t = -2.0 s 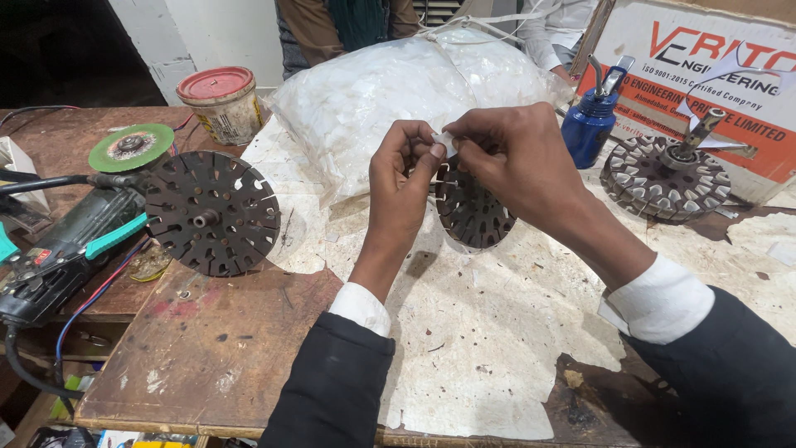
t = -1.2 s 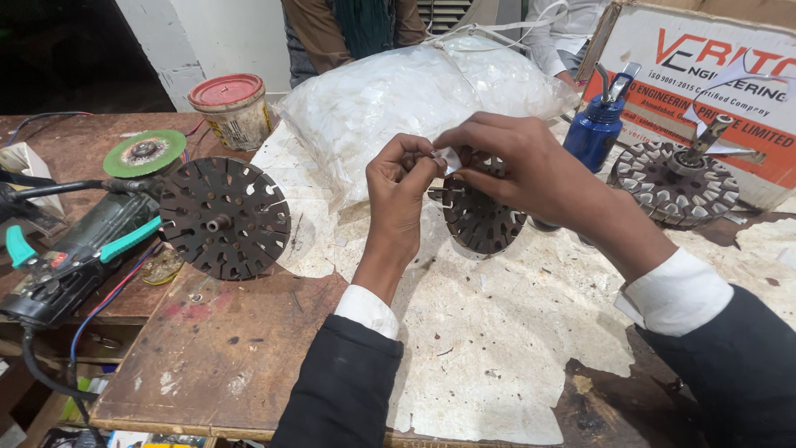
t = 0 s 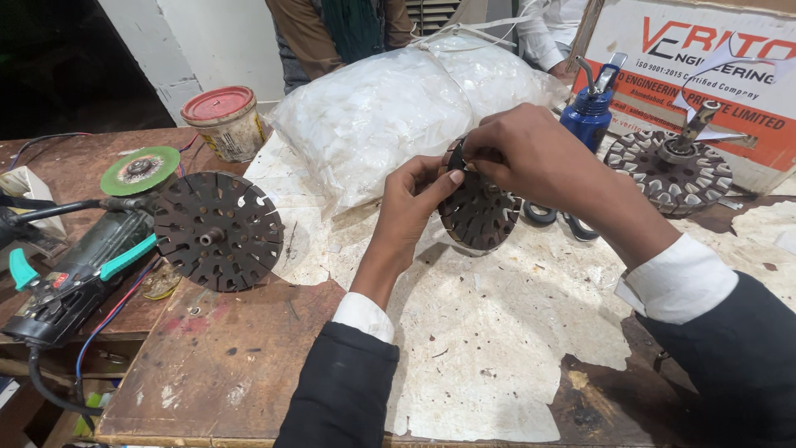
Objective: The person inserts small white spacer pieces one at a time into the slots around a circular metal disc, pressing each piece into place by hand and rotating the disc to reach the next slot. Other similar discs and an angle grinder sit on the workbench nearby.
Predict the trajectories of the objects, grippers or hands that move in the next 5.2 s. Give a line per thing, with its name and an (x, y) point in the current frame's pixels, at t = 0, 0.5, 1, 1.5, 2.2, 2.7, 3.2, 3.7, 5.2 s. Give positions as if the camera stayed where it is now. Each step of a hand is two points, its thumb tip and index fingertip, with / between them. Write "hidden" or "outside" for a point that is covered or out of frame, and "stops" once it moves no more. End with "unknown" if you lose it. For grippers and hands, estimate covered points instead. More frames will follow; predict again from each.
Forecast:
left hand: (459, 174)/(460, 163) (458, 178)/(458, 167) (456, 177)/(458, 169) (455, 178)/(455, 169) (460, 173)/(442, 175) (453, 170)/(441, 182) (430, 172)/(448, 171) (439, 172)/(452, 171) (405, 158)/(414, 175)
right hand: (477, 168)/(469, 154) (474, 163)/(475, 159) (474, 161)/(471, 151) (467, 165)/(467, 153) (460, 225)/(430, 141) (453, 226)/(426, 134) (455, 165)/(430, 135) (455, 160)/(427, 140) (436, 159)/(432, 148)

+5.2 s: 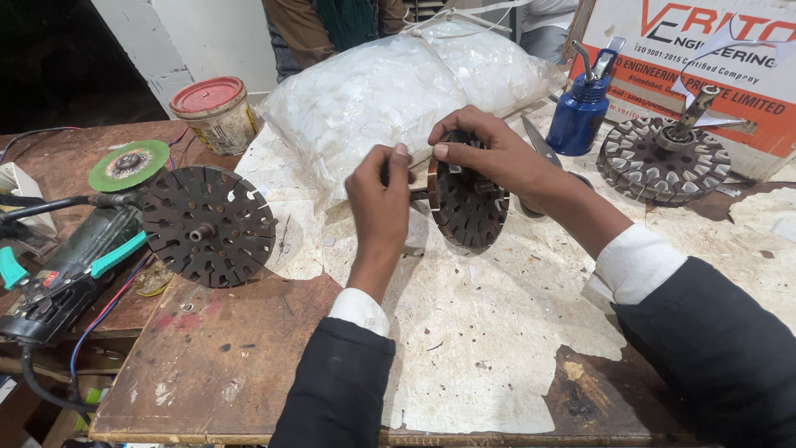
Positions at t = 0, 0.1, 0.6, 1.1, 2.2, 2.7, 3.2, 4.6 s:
small white spacer piece: hidden hidden hidden hidden hidden (343, 147) (425, 150) (429, 117)
left hand: (399, 149)/(409, 167) (377, 151)/(385, 163) (304, 190)/(277, 150) (320, 179)/(251, 164) (316, 204)/(282, 183) (355, 148)/(346, 120) (419, 134)/(412, 119) (425, 130)/(420, 118)
right hand: (430, 150)/(426, 140) (431, 150)/(428, 141) (433, 158)/(430, 152) (432, 160)/(431, 154) (444, 145)/(431, 142) (445, 135)/(436, 122) (433, 148)/(429, 141) (448, 126)/(441, 108)

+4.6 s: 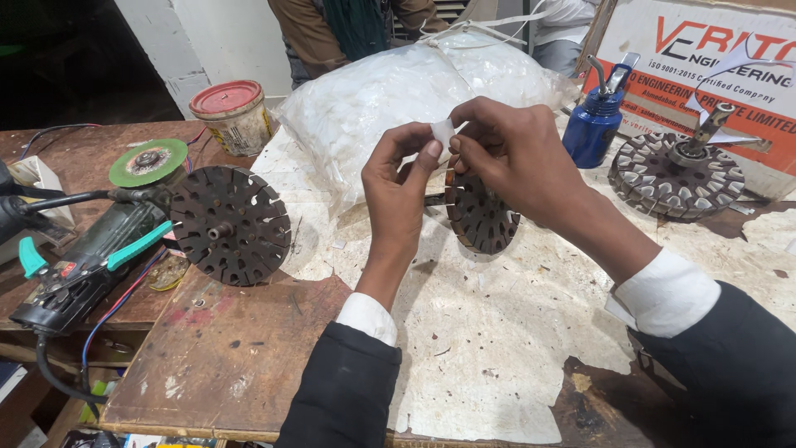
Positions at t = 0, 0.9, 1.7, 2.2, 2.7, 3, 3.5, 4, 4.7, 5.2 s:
slotted metal disc with some white spacers: (481, 208) (481, 208) (481, 208) (481, 208) (487, 189) (494, 181) (491, 187) (489, 195) (490, 195) (480, 191)
small white spacer piece: (442, 132) (449, 146) (447, 141) (447, 144) (479, 138) (496, 135) (474, 156) hidden hidden (471, 159)
left hand: (438, 144)/(433, 132) (449, 150)/(446, 142) (433, 144)/(426, 151) (438, 143)/(441, 145) (479, 194)/(441, 136) (485, 194)/(461, 145) (462, 174)/(461, 147) (467, 174)/(466, 147) (466, 172)/(463, 143) (452, 158)/(453, 141)
right hand: (460, 142)/(454, 124) (467, 143)/(458, 146) (452, 157)/(443, 129) (469, 149)/(463, 143) (491, 113)/(500, 110) (499, 122)/(497, 109) (482, 159)/(475, 145) (485, 162)/(480, 148) (483, 150)/(480, 138) (473, 212)/(461, 113)

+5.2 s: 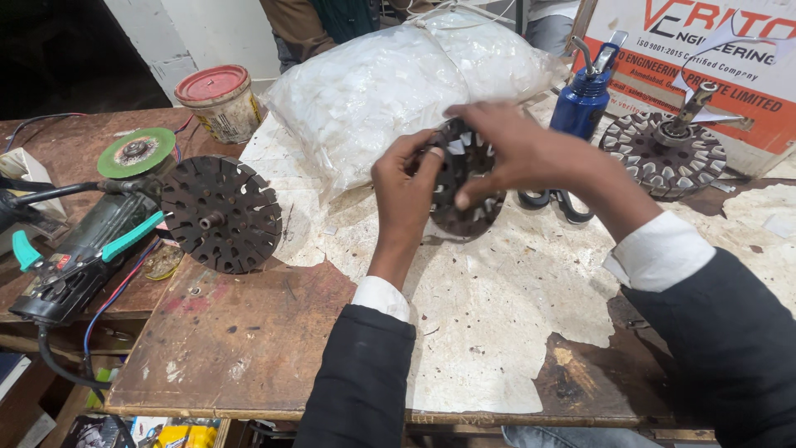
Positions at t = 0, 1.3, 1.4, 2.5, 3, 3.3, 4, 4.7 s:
bare slotted metal disc with shaft: (220, 214) (220, 214) (220, 214) (220, 214) (220, 214) (220, 214) (218, 212) (290, 166)
small white spacer piece: (456, 147) (439, 149) (439, 149) hidden hidden hidden hidden hidden
left hand: (438, 146)/(439, 129) (385, 120)/(430, 140) (381, 123)/(429, 138) (396, 117)/(441, 140) (387, 113)/(428, 130) (247, 137)/(189, 148) (262, 151)/(175, 154) (330, 156)/(294, 126)
right hand: (459, 199)/(446, 102) (447, 188)/(439, 120) (450, 158)/(441, 122) (450, 143)/(443, 131) (445, 142)/(454, 129) (444, 138)/(457, 126) stops

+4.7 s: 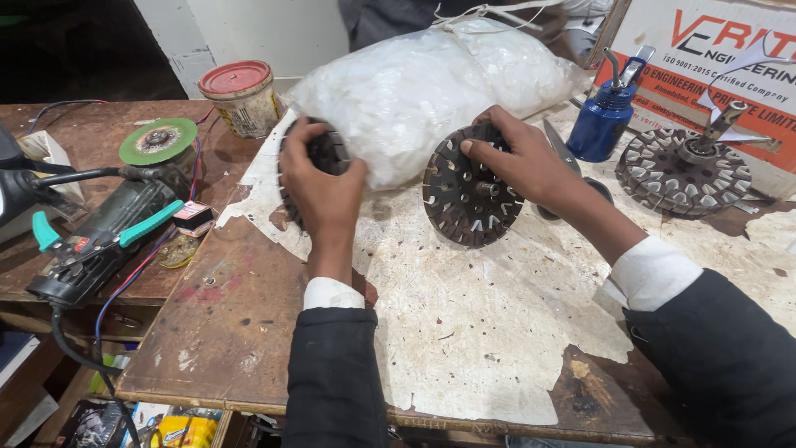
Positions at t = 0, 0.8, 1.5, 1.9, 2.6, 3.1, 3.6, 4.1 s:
slotted metal disc with some white spacers: (474, 185) (476, 183) (475, 181) (475, 180) (488, 178) (487, 178) (488, 179) (491, 189)
bare slotted metal disc with shaft: (313, 168) (340, 155) (257, 186) (242, 185) stops
small white spacer piece: hidden hidden hidden hidden hidden hidden (384, 159) (439, 152)
left hand: (351, 160)/(318, 128) (357, 132)/(323, 135) (223, 190)/(218, 196) (237, 114)/(172, 101) (414, 181)/(406, 158) (421, 164)/(409, 156) (386, 150)/(381, 159) (431, 137)/(428, 141)
right hand: (466, 147)/(478, 134) (471, 142)/(486, 134) (472, 142)/(487, 135) (475, 143)/(489, 139) (492, 140)/(491, 142) (502, 125)/(484, 131) (497, 126)/(483, 133) (489, 108)/(488, 88)

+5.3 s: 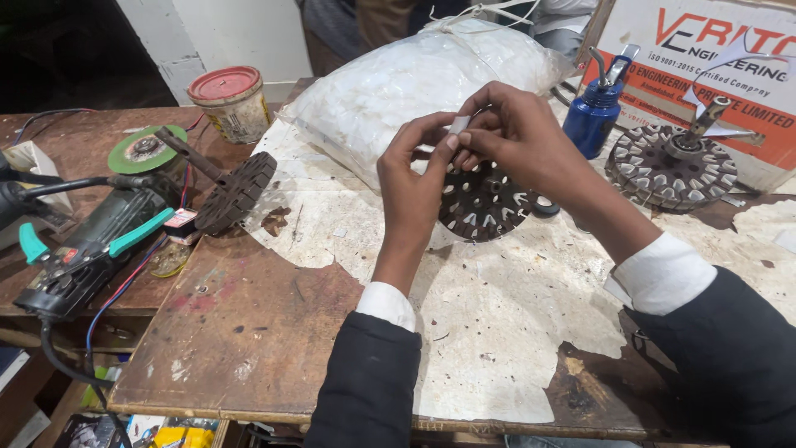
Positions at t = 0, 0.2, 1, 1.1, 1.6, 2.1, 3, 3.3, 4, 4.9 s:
small white spacer piece: (459, 124) (453, 127) (449, 130) (446, 130) (446, 141) (444, 137) (446, 146) (440, 151) (474, 150) hidden
left hand: (451, 137)/(453, 120) (448, 138)/(445, 127) (444, 137)/(438, 124) (440, 139)/(435, 128) (443, 138)/(443, 127) (436, 138)/(436, 130) (437, 144)/(433, 145) (438, 149)/(437, 150) (460, 163)/(460, 148) (461, 167)/(456, 155)
right hand: (461, 136)/(462, 121) (463, 135)/(459, 120) (461, 142)/(457, 126) (459, 142)/(454, 122) (459, 141)/(448, 134) (469, 138)/(447, 118) (456, 167)/(444, 133) (455, 169)/(447, 151) (481, 150)/(479, 138) (476, 154)/(477, 143)

